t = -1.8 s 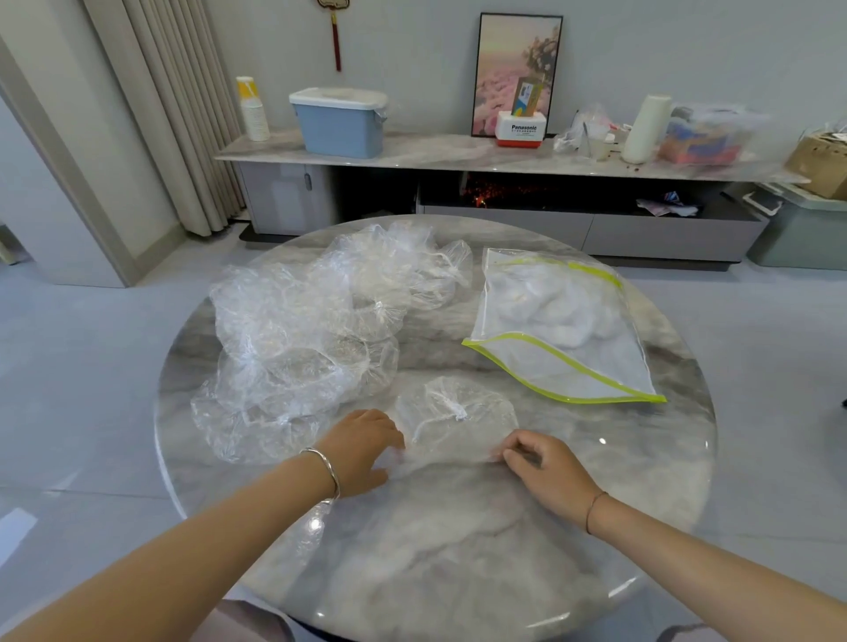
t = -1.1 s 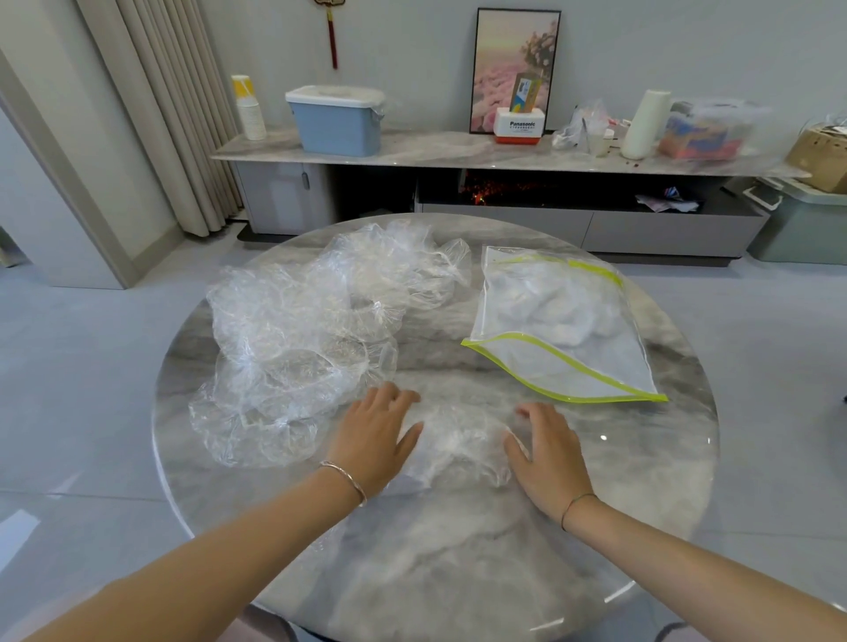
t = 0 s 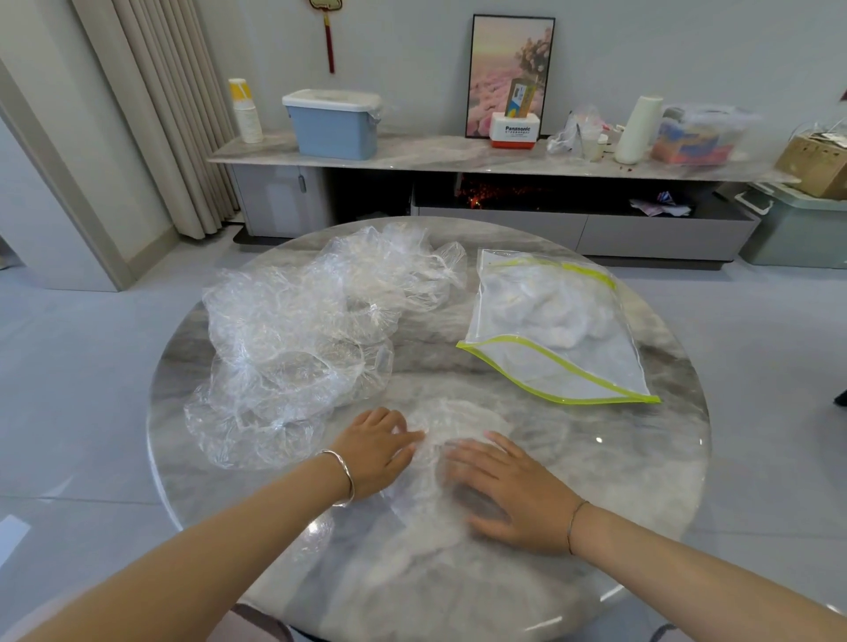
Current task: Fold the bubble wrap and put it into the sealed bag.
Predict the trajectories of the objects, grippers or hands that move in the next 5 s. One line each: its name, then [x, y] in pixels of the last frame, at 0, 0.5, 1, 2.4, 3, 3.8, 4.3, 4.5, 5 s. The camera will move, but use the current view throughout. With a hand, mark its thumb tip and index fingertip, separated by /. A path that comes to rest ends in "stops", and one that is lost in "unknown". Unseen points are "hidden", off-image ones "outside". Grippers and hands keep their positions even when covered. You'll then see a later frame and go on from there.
clear plastic wrap cover: [443, 457] [442, 447] [452, 449] [443, 458] [460, 471] [450, 455] [448, 450] [450, 459] [445, 452]
left hand: [412, 445]/[430, 421] [398, 488]/[426, 439] [420, 457]/[405, 459] [429, 446]/[414, 449] [405, 493]/[448, 475] [427, 476]/[455, 449] [447, 468]/[440, 453] [439, 459]/[424, 464] [441, 448]/[419, 430]
right hand: [461, 516]/[441, 465] [462, 471]/[460, 478] [483, 438]/[492, 432] [465, 451]/[487, 468] [466, 455]/[486, 451] [480, 489]/[457, 471] [462, 452]/[464, 462] [461, 438]/[462, 444] [456, 447]/[464, 450]

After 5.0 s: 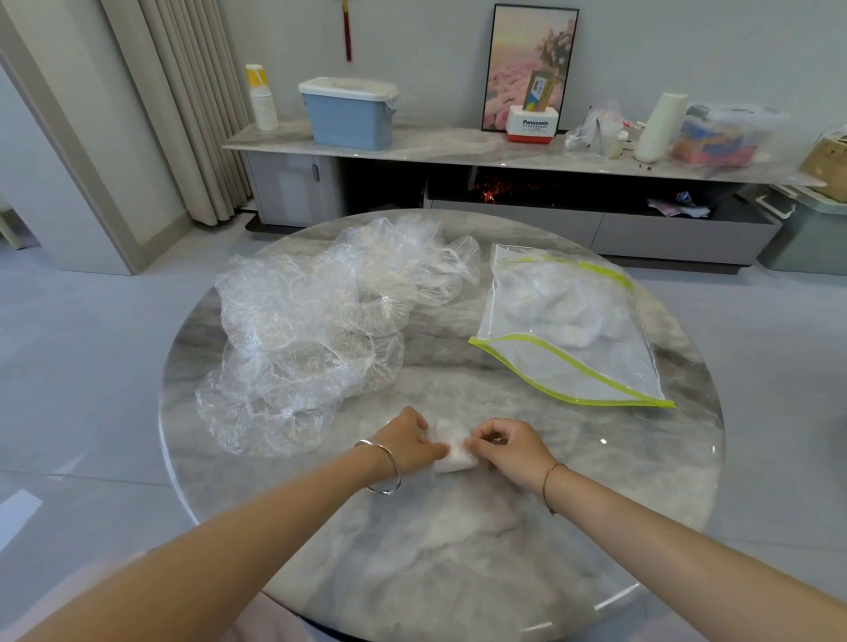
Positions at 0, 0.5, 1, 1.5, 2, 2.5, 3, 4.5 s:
clear plastic wrap cover: [454, 447] [488, 413] hidden hidden hidden hidden hidden hidden
clear plastic wrap cover: hidden hidden hidden hidden hidden [331, 368] [324, 367] [453, 446]
zip bag with green trim: [568, 326] [568, 326] [579, 322] [574, 343] [563, 329] [556, 333] stops
left hand: [449, 443]/[428, 424] [479, 384]/[481, 390] [514, 325]/[522, 306] [501, 272]/[512, 280] [502, 343]/[491, 311] [422, 429]/[413, 401] [336, 377]/[338, 365] [432, 407]/[428, 382]
right hand: [465, 443]/[473, 446] [506, 420]/[510, 407] [564, 392]/[549, 356] [500, 326]/[494, 305] [511, 383]/[506, 355] [494, 437]/[485, 395] [466, 457]/[457, 416] [493, 450]/[497, 473]

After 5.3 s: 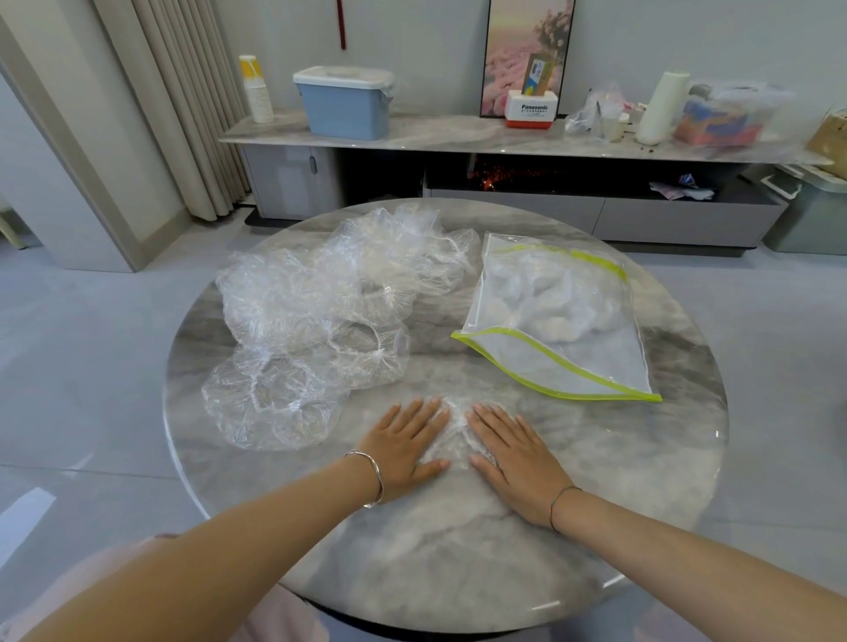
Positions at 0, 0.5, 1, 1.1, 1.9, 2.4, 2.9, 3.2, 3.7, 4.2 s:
clear plastic wrap cover: [455, 434] [453, 426] [453, 417] [451, 419] [445, 431] [455, 432] [456, 435] [453, 442] [460, 452] [468, 444]
left hand: [448, 461]/[448, 402] [432, 428]/[430, 415] [421, 459]/[425, 424] [423, 460]/[424, 430] [423, 438]/[412, 439] [450, 468]/[452, 418] [442, 455]/[443, 430] [439, 436]/[418, 444] [443, 471]/[458, 442] [453, 473]/[457, 429]
right hand: [483, 456]/[469, 405] [464, 512]/[450, 462] [470, 439]/[464, 444] [475, 427]/[475, 443] [461, 442]/[454, 409] [471, 464]/[460, 429] [485, 449]/[472, 442] [472, 437]/[503, 455] [470, 439]/[489, 437] [509, 430]/[517, 418]

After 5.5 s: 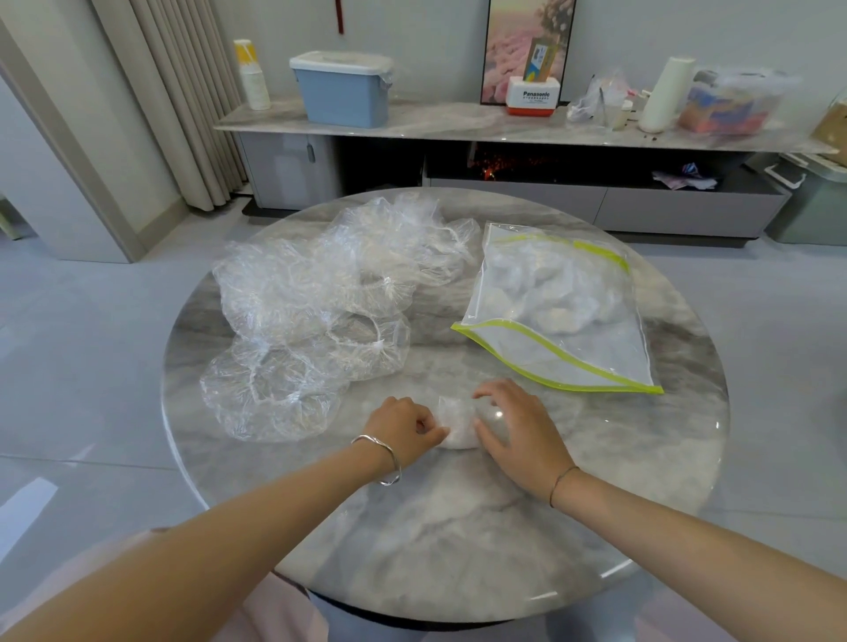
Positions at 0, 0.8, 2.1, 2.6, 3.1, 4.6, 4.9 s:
clear plastic wrap cover: [458, 422] [445, 421] [578, 340] hidden hidden hidden hidden
clear plastic wrap cover: [361, 343] [361, 343] [361, 343] [361, 343] [361, 343] [455, 435] [452, 444]
zip bag with green trim: [559, 308] [559, 308] [602, 300] [577, 329] [575, 303] [568, 307] [568, 307]
left hand: [445, 427]/[430, 439] [437, 442]/[422, 437] [551, 291]/[530, 302] [519, 267]/[500, 293] [508, 350]/[497, 308] [413, 405]/[408, 427] [420, 401]/[422, 378]
right hand: [475, 416]/[471, 399] [460, 454]/[438, 407] [576, 346]/[568, 348] [516, 335]/[514, 317] [522, 385]/[517, 353] [502, 410]/[506, 435] [486, 414]/[481, 399]

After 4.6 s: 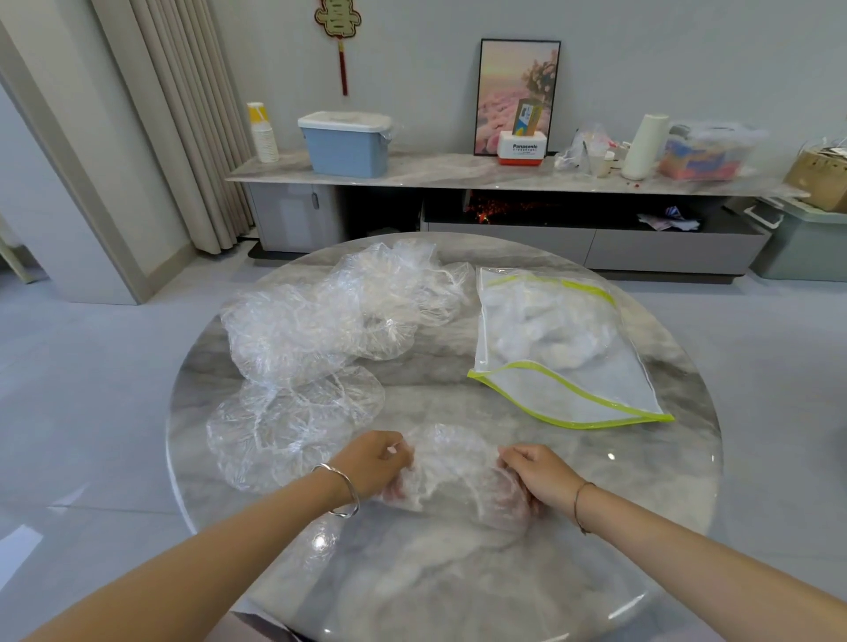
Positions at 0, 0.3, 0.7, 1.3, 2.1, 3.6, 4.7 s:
left hand: [412, 444]/[407, 467] [419, 440]/[421, 417] [426, 499]/[433, 442] [411, 473]/[421, 447] [414, 468]/[402, 476] [425, 469]/[412, 441] [414, 503]/[440, 467]
right hand: [499, 448]/[504, 474] [483, 452]/[479, 437] [474, 501]/[450, 450] [463, 547]/[442, 505] [481, 452]/[481, 439] [464, 462]/[482, 463] [463, 514]/[450, 494]

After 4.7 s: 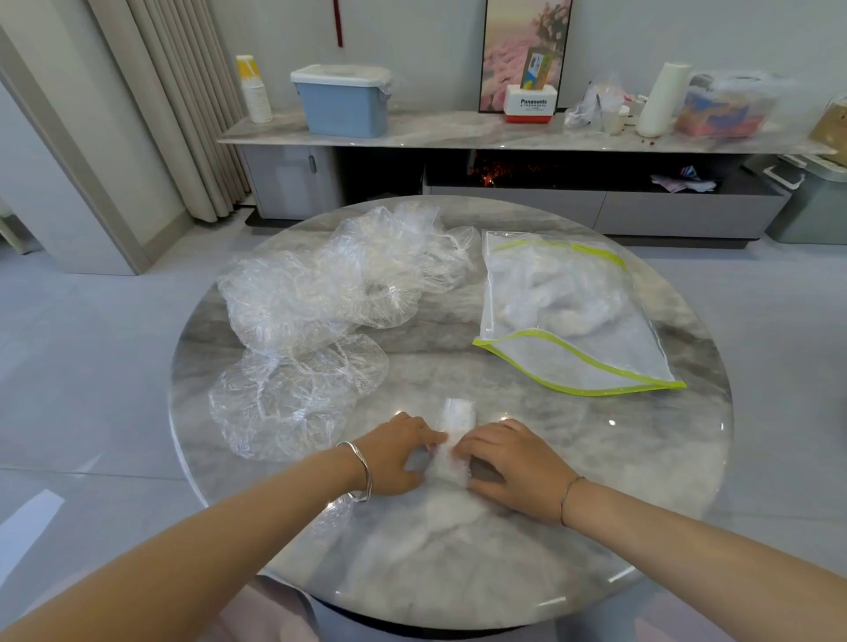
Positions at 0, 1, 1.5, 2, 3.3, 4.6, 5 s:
clear plastic wrap cover: [453, 439] [497, 399] hidden hidden hidden hidden hidden
clear plastic wrap cover: [331, 379] [331, 379] [331, 379] [331, 379] [431, 401] [456, 409] [469, 440]
clear plastic wrap cover: [273, 406] [273, 406] [273, 406] [273, 406] [370, 398] [359, 394] [359, 394]
left hand: [419, 470]/[445, 434] [451, 386]/[460, 351] [513, 321]/[522, 297] [506, 276]/[514, 263] [398, 460]/[406, 399] [421, 417]/[434, 437] [417, 435]/[416, 446]
right hand: [469, 480]/[456, 460] [510, 409]/[517, 399] [536, 360]/[513, 327] [511, 313]/[505, 300] [492, 484]/[470, 424] [493, 479]/[482, 439] [519, 433]/[529, 444]

